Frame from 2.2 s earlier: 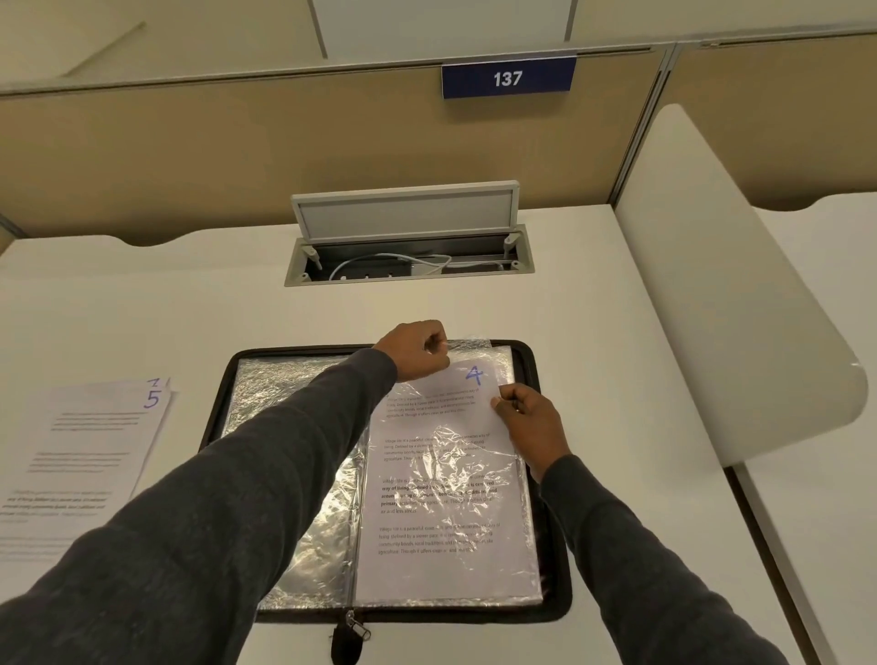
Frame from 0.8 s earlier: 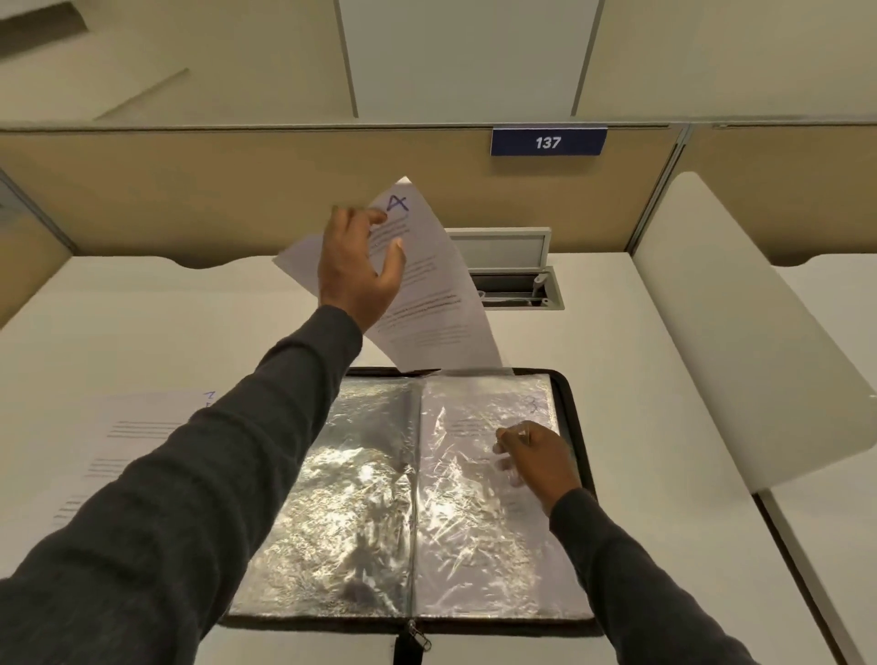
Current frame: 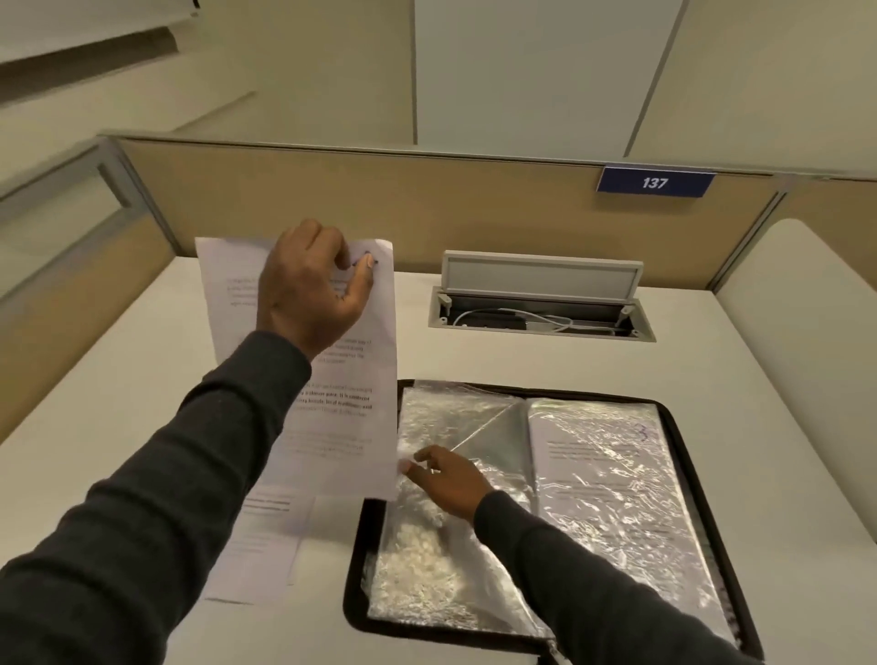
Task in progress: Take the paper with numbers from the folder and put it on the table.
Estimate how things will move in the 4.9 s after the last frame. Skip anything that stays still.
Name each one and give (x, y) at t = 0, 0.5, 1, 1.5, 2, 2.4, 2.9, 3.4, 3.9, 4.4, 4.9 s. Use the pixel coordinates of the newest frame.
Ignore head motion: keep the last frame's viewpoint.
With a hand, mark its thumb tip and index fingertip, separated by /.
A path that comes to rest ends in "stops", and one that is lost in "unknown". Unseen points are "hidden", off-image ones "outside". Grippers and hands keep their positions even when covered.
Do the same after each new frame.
paper sheet numbered 4: (322, 370) (276, 429) (283, 422) (268, 467) (267, 473) (309, 464) stops
paper sheet numbered 3: (619, 500) (619, 500) (619, 500) (619, 500) (619, 500) (619, 500) (619, 500) (619, 500) (619, 500) (622, 517) (618, 519)
left hand: (361, 255)/(340, 266) (324, 336)/(306, 323) (263, 416)/(260, 418) (235, 460)/(218, 461) (267, 454)/(239, 435) (479, 486)/(461, 442) (549, 529)/(527, 469) (567, 515)/(541, 458) (606, 410)/(597, 390) (608, 399)/(608, 401) (614, 410)/(611, 410)
right hand: (400, 456)/(409, 461) (325, 439)/(322, 433) (336, 431)/(336, 423) (334, 475)/(337, 471) (359, 461)/(374, 444) (520, 509)/(535, 487) (599, 579)/(619, 527) (658, 484)/(680, 461) (663, 457)/(656, 454) (664, 458)/(658, 459) (667, 459)/(660, 460)

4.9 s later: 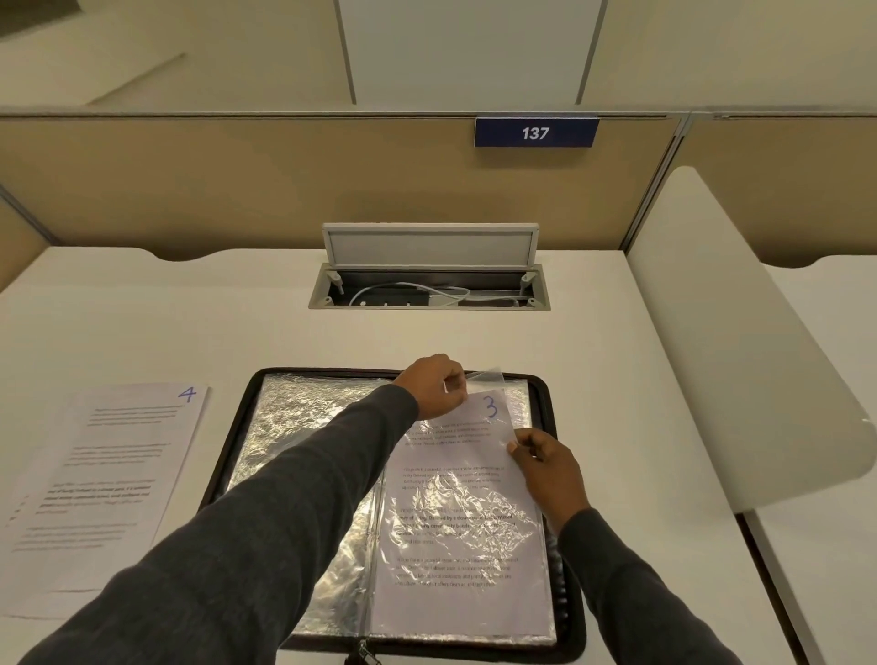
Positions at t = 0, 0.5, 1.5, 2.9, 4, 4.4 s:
paper sheet numbered 3: (460, 507) (459, 509) (391, 322) (58, 508) (95, 496) (95, 496)
black zip folder with plastic sleeves: (380, 500) (379, 503) (378, 509) (344, 514) (368, 505) (372, 503)
left hand: (462, 393)/(459, 392) (473, 407)/(467, 417) (380, 264)/(366, 245) (118, 388)/(77, 396) (349, 454)/(346, 436) (423, 476)/(424, 443)
right hand: (512, 442)/(503, 445) (509, 439)/(502, 441) (495, 491)/(486, 496) (191, 545)/(212, 532) (444, 551)/(489, 506) (491, 455)/(520, 443)

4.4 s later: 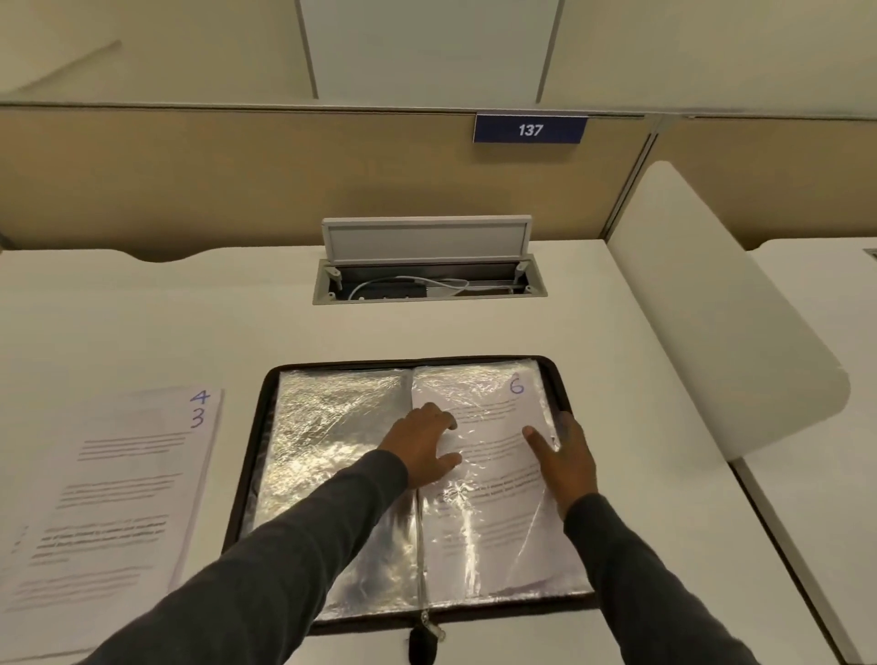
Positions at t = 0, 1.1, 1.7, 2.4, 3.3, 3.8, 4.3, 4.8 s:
paper sheet numbered 6: (493, 473) (499, 477) (499, 477) (490, 438) (471, 337) (319, 263) (82, 436) (131, 518)
black zip folder with plastic sleeves: (418, 483) (428, 476) (428, 478) (423, 479) (424, 483) (420, 487) (406, 485) (400, 484)
left hand: (462, 454)/(455, 424) (491, 355)/(487, 360) (509, 363)/(497, 385) (488, 346)/(490, 339) (430, 260)/(440, 266) (274, 173)/(272, 182) (109, 292)/(105, 301) (152, 403)/(154, 411)
right hand: (525, 427)/(547, 415) (544, 420)/(540, 422) (549, 424)/(545, 427) (545, 430)/(544, 435) (537, 436)/(533, 440) (474, 421)/(481, 444) (323, 437)/(323, 449) (283, 486)/(289, 471)

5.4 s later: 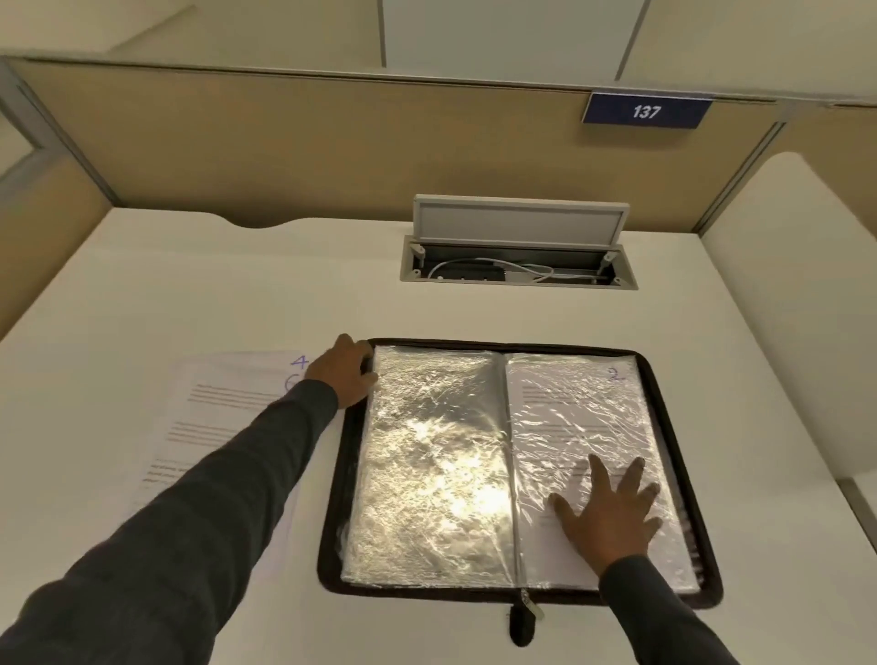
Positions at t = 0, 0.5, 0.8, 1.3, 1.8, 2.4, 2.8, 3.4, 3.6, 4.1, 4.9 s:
paper sheet numbered 2: (592, 466) (592, 466) (584, 451) (603, 452) (599, 454) (602, 455) (608, 454) (593, 461) (594, 437) (595, 345) (417, 292)
left hand: (376, 374)/(367, 356) (545, 438)/(539, 407) (567, 450)/(558, 418) (585, 377)/(577, 337) (586, 350)/(584, 354) (597, 345)/(599, 341) (600, 337)/(602, 354) (593, 359)/(593, 356) (586, 335)/(586, 337) (571, 256)/(579, 262) (381, 179)/(392, 181)
right hand: (554, 494)/(596, 455) (599, 504)/(621, 459) (631, 477)/(656, 442) (650, 461)/(643, 454) (653, 457)/(649, 464) (655, 452)/(651, 464) (656, 456)/(652, 464) (656, 458)/(651, 464) (657, 458)/(654, 467) (657, 469)/(647, 470) (611, 441)/(625, 420)

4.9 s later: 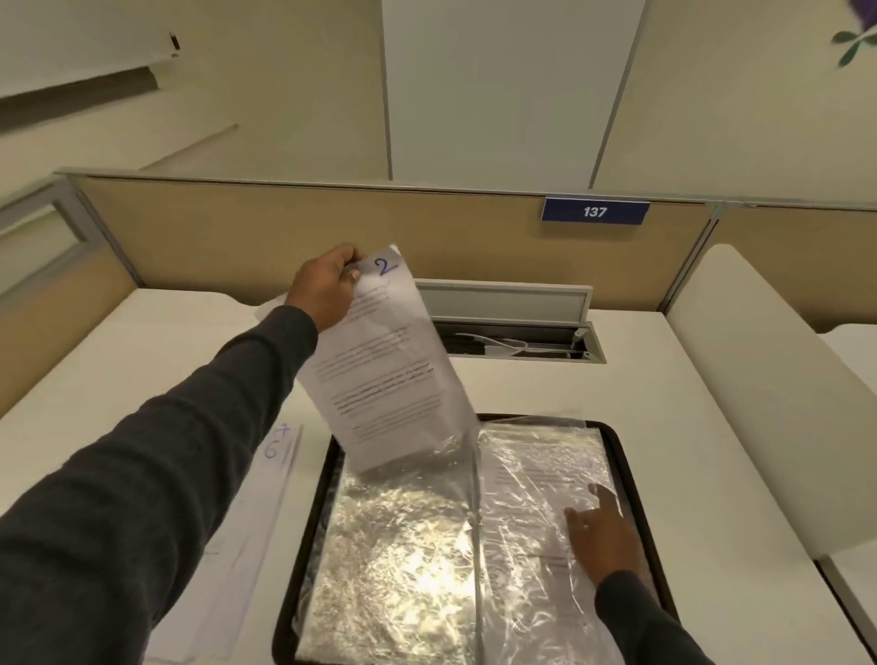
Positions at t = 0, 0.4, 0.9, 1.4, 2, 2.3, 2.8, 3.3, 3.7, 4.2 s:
paper sheet numbered 2: (381, 363) (256, 442) (226, 505) (206, 502) stops
black zip folder with plastic sleeves: (478, 542) (467, 531) (447, 529) (453, 531) (475, 538) (475, 538) (481, 536) stops
left hand: (351, 270)/(360, 272) (274, 351)/(285, 352) (257, 399)/(272, 403) (354, 400)/(350, 418) (359, 439)/(343, 433) (444, 448)/(433, 433) (530, 506)/(518, 469) (534, 453)/(530, 418) (538, 430)/(533, 429) (535, 421)/(537, 422)
right hand: (570, 510)/(585, 489) (488, 489)/(487, 475) (410, 498)/(401, 475) (387, 493)/(387, 468) (476, 529)/(501, 497) (558, 556)/(599, 525) (603, 519)/(620, 512) (598, 497)/(611, 504) (607, 502)/(617, 508) (605, 499)/(613, 508)

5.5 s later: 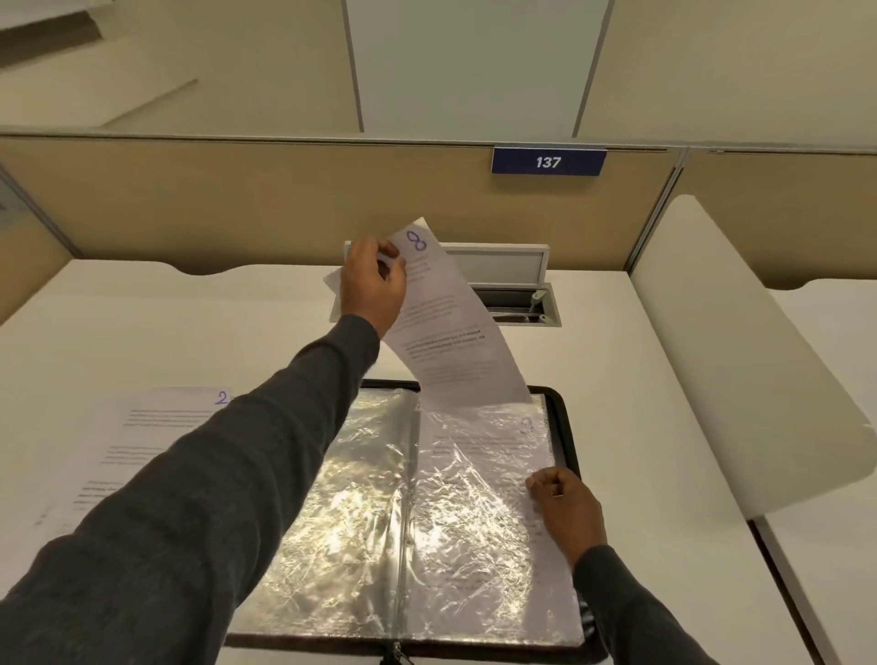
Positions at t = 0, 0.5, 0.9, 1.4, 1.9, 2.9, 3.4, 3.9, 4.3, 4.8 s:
paper sheet numbered 8: (441, 326) (196, 335) (86, 484) (120, 511) (138, 475) stops
paper sheet numbered 9: hidden (490, 516) (490, 516) (490, 516) (490, 516) (490, 516) (491, 507) (493, 506) (492, 476) (469, 343)
black zip folder with plastic sleeves: (408, 510) (401, 515) (386, 515) (389, 511) (412, 506) stops
left hand: (396, 262)/(392, 260) (214, 231)/(191, 230) (171, 375)/(143, 367) (189, 442)/(174, 421) (273, 407)/(266, 384) (478, 400)/(478, 387) (475, 390)/(477, 390) (497, 402)/(491, 405) (498, 379)/(491, 386) (438, 270)/(427, 278)
right hand: (530, 482)/(531, 487) (475, 475)/(485, 492) (321, 460)/(323, 470) (255, 517)/(271, 506) (485, 522)/(531, 497) (555, 489)/(552, 491) (557, 491)/(555, 492) (556, 491)/(555, 492) (556, 492)/(556, 486) (546, 501)/(547, 463)

